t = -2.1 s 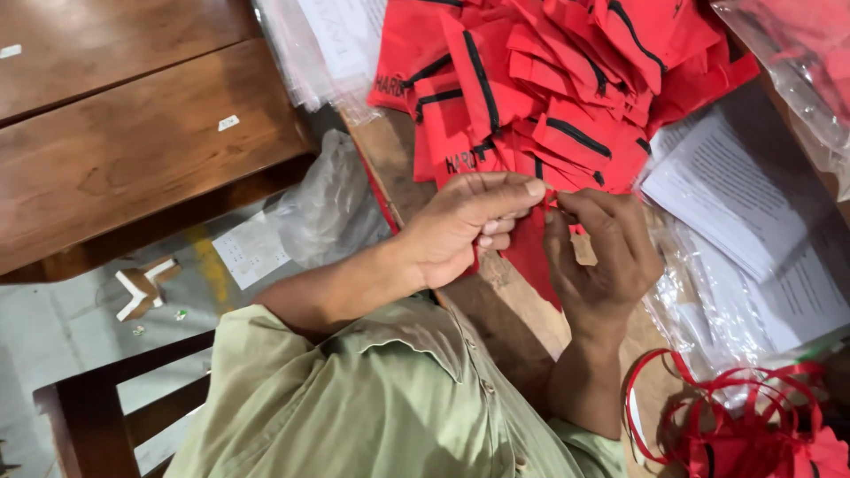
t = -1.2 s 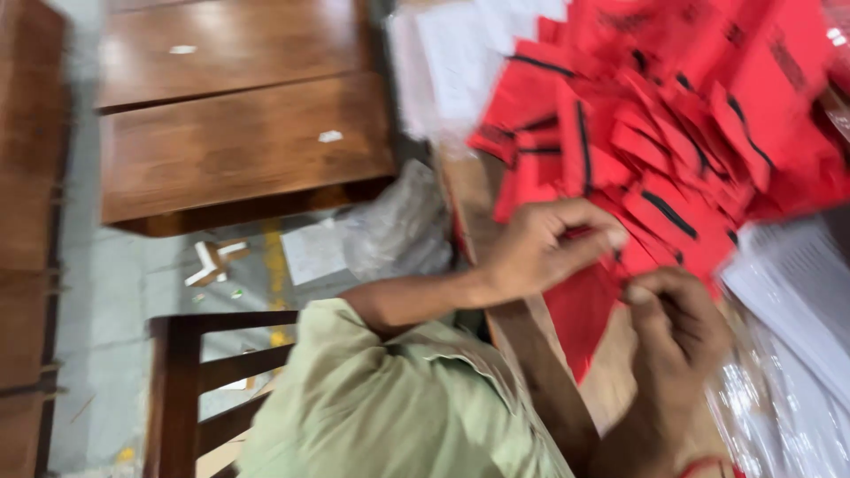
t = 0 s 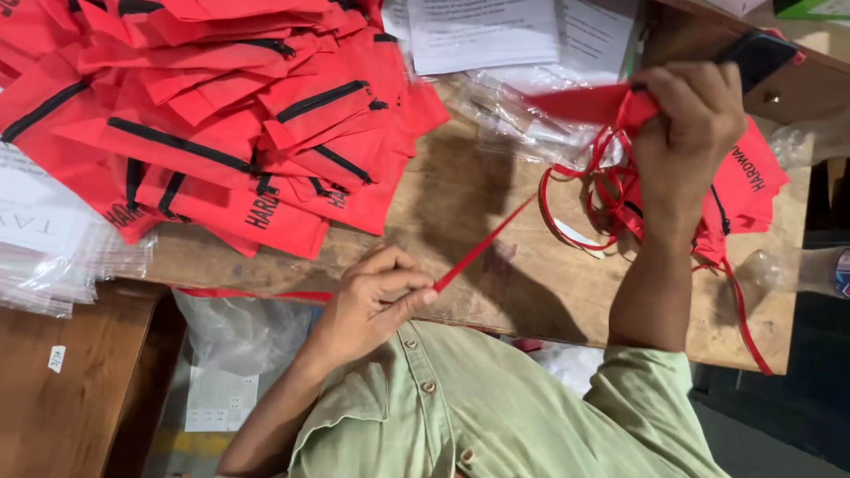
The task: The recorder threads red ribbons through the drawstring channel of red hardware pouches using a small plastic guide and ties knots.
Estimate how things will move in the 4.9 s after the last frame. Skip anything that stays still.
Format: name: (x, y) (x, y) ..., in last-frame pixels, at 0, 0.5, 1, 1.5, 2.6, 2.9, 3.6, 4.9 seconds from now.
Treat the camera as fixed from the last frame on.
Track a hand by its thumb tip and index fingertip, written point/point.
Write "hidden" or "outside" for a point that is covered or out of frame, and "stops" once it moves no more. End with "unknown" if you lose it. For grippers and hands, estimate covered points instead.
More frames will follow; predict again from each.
red zippered hardware pouch: (591, 104) (530, 74) (530, 74) (530, 74) (530, 74) (530, 74) (530, 74) hidden
long red ribbon: (458, 268) (435, 224) (427, 230) (425, 238) (442, 237) (464, 242) (452, 209) (383, 255)
small flat blade with white handle: (579, 238) (579, 238) (579, 238) (580, 206) (470, 257) (491, 267) (495, 267) (484, 241)
left hand: (432, 296)/(429, 284) (422, 249)/(416, 244) (416, 255)/(411, 251) (414, 260)/(409, 255) (425, 258)/(424, 254) (440, 242)/(467, 186) (434, 207)/(457, 197) (374, 257)/(364, 206)
right hand: (657, 116)/(638, 81) (610, 206)/(612, 190) (633, 233)/(640, 221) (599, 222)/(612, 205) (477, 246)/(467, 239) (499, 254)/(486, 247) (514, 264)/(503, 257) unknown

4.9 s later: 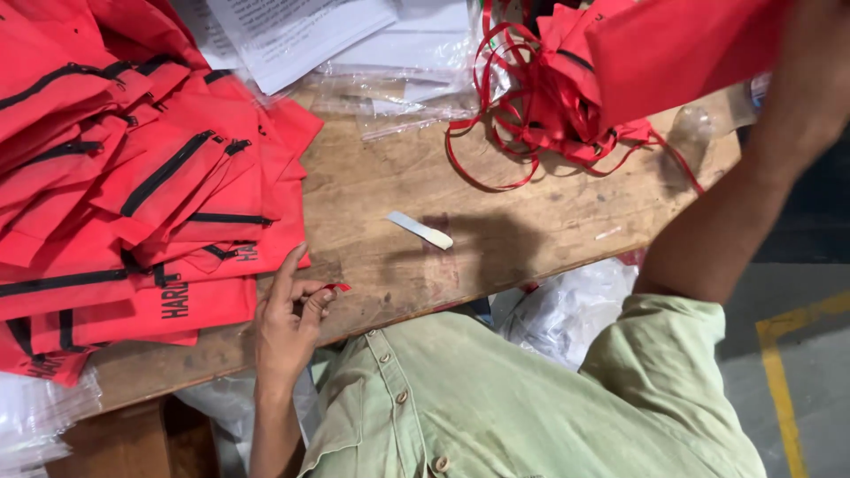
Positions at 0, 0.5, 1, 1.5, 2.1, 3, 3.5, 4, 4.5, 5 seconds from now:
red zippered hardware pouch: hidden hidden hidden (399, 101) (365, 121) (365, 121) (372, 116) (372, 125) (371, 133) (371, 136)
long red ribbon: (337, 287) (342, 291) (359, 290) (354, 272) (383, 264) (451, 220) (456, 243) (469, 255) stops
small flat blade with white handle: (421, 230) (421, 230) (421, 230) (421, 230) (442, 199) (557, 149) stops
left hand: (329, 291)/(300, 245) (337, 296)/(316, 257) (349, 299)/(331, 279) (343, 277)/(337, 254) (373, 269)/(368, 244) (425, 192)/(399, 152) (413, 201)/(407, 182) (392, 212)/(392, 190) (395, 213)/(396, 197) (395, 211)/(398, 199)

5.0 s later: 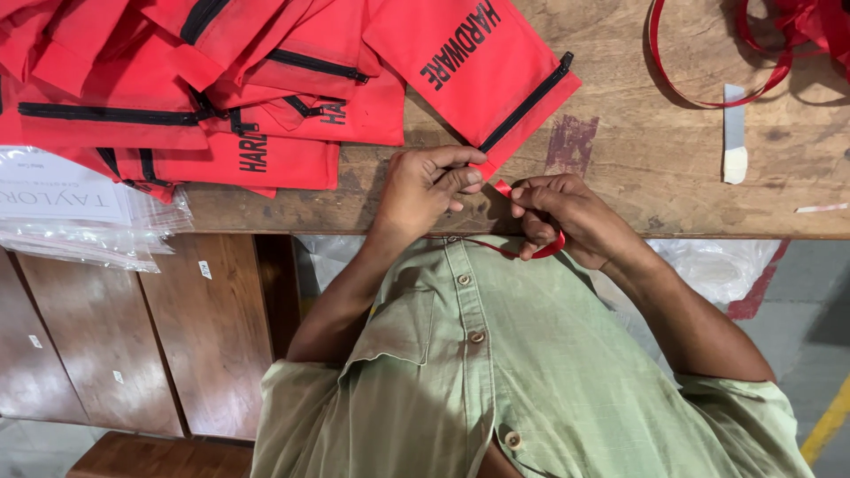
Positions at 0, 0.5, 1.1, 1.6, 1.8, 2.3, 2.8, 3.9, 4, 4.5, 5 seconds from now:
red zippered hardware pouch: (474, 69) (473, 73) (474, 78) (482, 82) (485, 86) (487, 90) (487, 91) (453, 137) (444, 137) (432, 146) (438, 129)
long red ribbon: (547, 250) (547, 252) (545, 255) (544, 254) (541, 255) (538, 257) (540, 254) (470, 260) (464, 261) (309, 275) (425, 250)
left hand: (476, 170)/(483, 155) (476, 172)/(483, 161) (478, 175)/(483, 165) (482, 178)/(487, 170) (484, 182)/(488, 174) (491, 194)/(492, 183) (490, 197)/(492, 174) (446, 222)/(435, 200) (451, 237)/(453, 219) (442, 239)/(446, 227) (424, 272)/(440, 251)
right hand: (523, 192)/(518, 211) (523, 193)/(518, 215) (520, 194)/(516, 214) (516, 194)/(513, 213) (513, 190)/(511, 211) (502, 193)/(493, 217) (509, 203)/(498, 218) (461, 215)/(463, 211) (457, 209)/(473, 215) (442, 201)/(433, 191) (451, 177)/(444, 167)

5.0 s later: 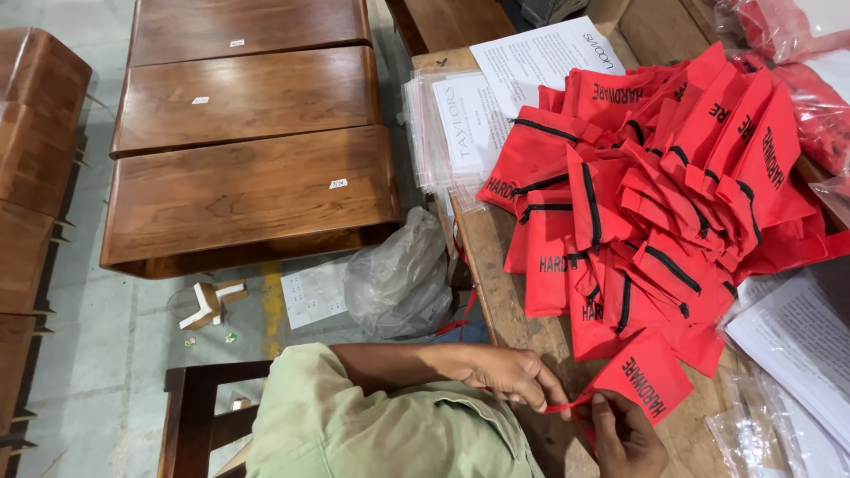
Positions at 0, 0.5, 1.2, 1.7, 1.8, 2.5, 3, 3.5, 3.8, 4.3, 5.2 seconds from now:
red zippered hardware pouch: (640, 381) (617, 376) (617, 403) (599, 331) (610, 325) (522, 371) (548, 390) (627, 334) (570, 352) (585, 355) (615, 372)
long red ribbon: (558, 408) (596, 361) (471, 306) (462, 266) (470, 256) (453, 267) (449, 267) (454, 302) (448, 299) (449, 298) (468, 297)
left hand: (540, 414)/(561, 420) (580, 364)/(591, 368) (634, 385)/(657, 377) (619, 371)/(626, 344) (619, 367)/(634, 340) (612, 339)/(637, 324) (607, 344)/(649, 341) (611, 339)/(608, 327) (621, 317)/(631, 318) (618, 306)/(616, 296) (630, 352)/(648, 342)
right hand: (600, 402)/(602, 393) (588, 389)/(591, 377) (676, 386)/(658, 360) (661, 336)/(656, 328) (662, 325)/(664, 330) (665, 322)/(663, 322) (664, 328)/(643, 329) (617, 326)/(627, 302) (609, 328)/(638, 311) (671, 335)/(665, 333) (672, 341)/(668, 339)

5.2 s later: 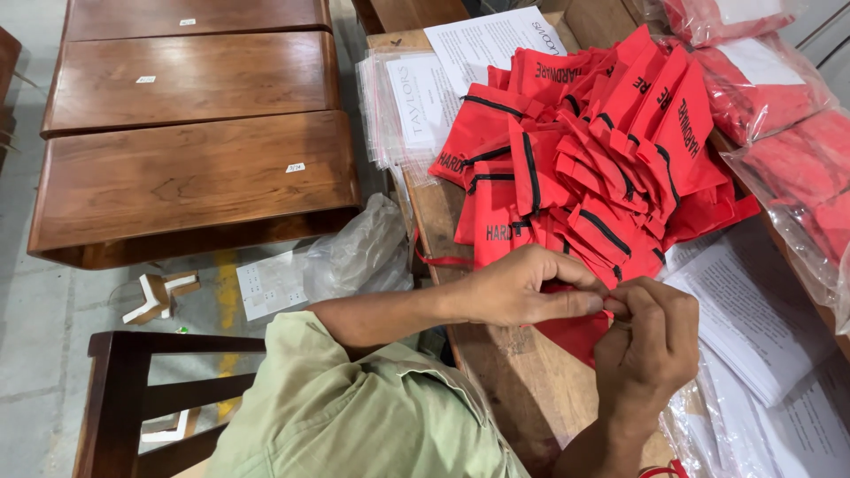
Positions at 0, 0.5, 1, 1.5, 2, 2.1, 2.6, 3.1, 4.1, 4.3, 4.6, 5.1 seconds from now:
red zippered hardware pouch: (578, 329) (574, 324) (571, 323) (572, 327) (578, 316) (585, 317) (573, 301) (565, 325) (583, 308) (584, 301) (584, 292) (586, 284)
left hand: (593, 309)/(608, 301) (581, 302)/(593, 281) (586, 293)/(596, 270) (583, 294)/(603, 272) (586, 271)/(596, 257) (586, 268)/(595, 254) (569, 277)/(575, 263) (565, 287)/(569, 274) (571, 259)/(564, 265) (572, 265)/(573, 269) (576, 260)/(577, 264) (566, 255)/(572, 257)
right hand: (629, 300)/(627, 297) (618, 281)/(612, 279) (622, 277)/(620, 276) (625, 275)/(624, 271) (599, 286)/(624, 262) (590, 280)/(623, 257) (592, 292)/(593, 266) (581, 284)/(585, 269) (599, 277)/(609, 271) (596, 276)/(613, 266) (591, 281)/(609, 274) (619, 287)/(629, 290)

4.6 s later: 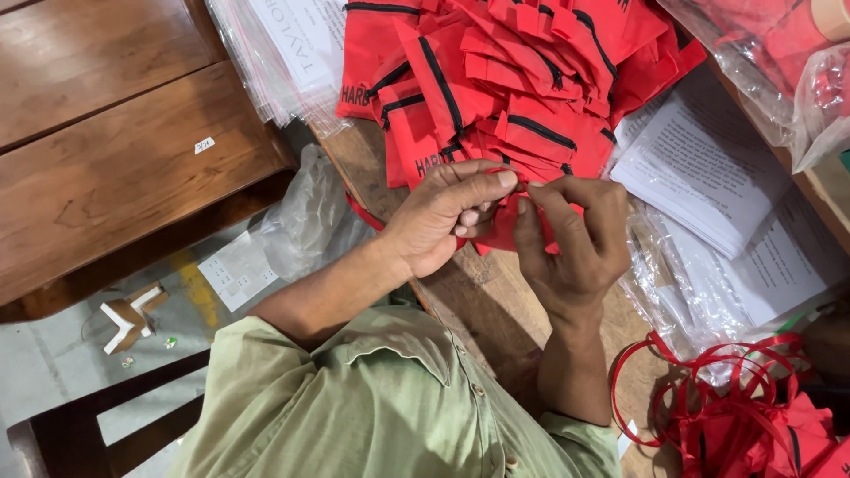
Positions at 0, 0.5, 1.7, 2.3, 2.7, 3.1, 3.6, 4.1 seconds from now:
red zippered hardware pouch: (505, 223) (509, 211) (784, 279) (752, 294) stops
long red ribbon: (365, 214) (360, 212) (555, 289) (523, 303) (533, 304) (548, 312) (544, 325) (558, 291)
small flat blade with white handle: (626, 438) (626, 438) (626, 438) (672, 450) (562, 324) (548, 324) (529, 329) (584, 421)
left hand: (503, 180)/(506, 184) (492, 178)/(500, 177) (541, 285)/(541, 286) (513, 307)/(515, 304) (519, 303)/(517, 308) (541, 299)/(549, 295) (525, 320)/(580, 321) (549, 274)/(580, 265)
right hand: (524, 199)/(537, 188) (558, 194)/(567, 195) (707, 311)/(712, 266) (660, 461)/(671, 472) (558, 349)/(554, 339) (557, 342)/(549, 329) (549, 347)/(531, 342) (594, 410)/(582, 425)

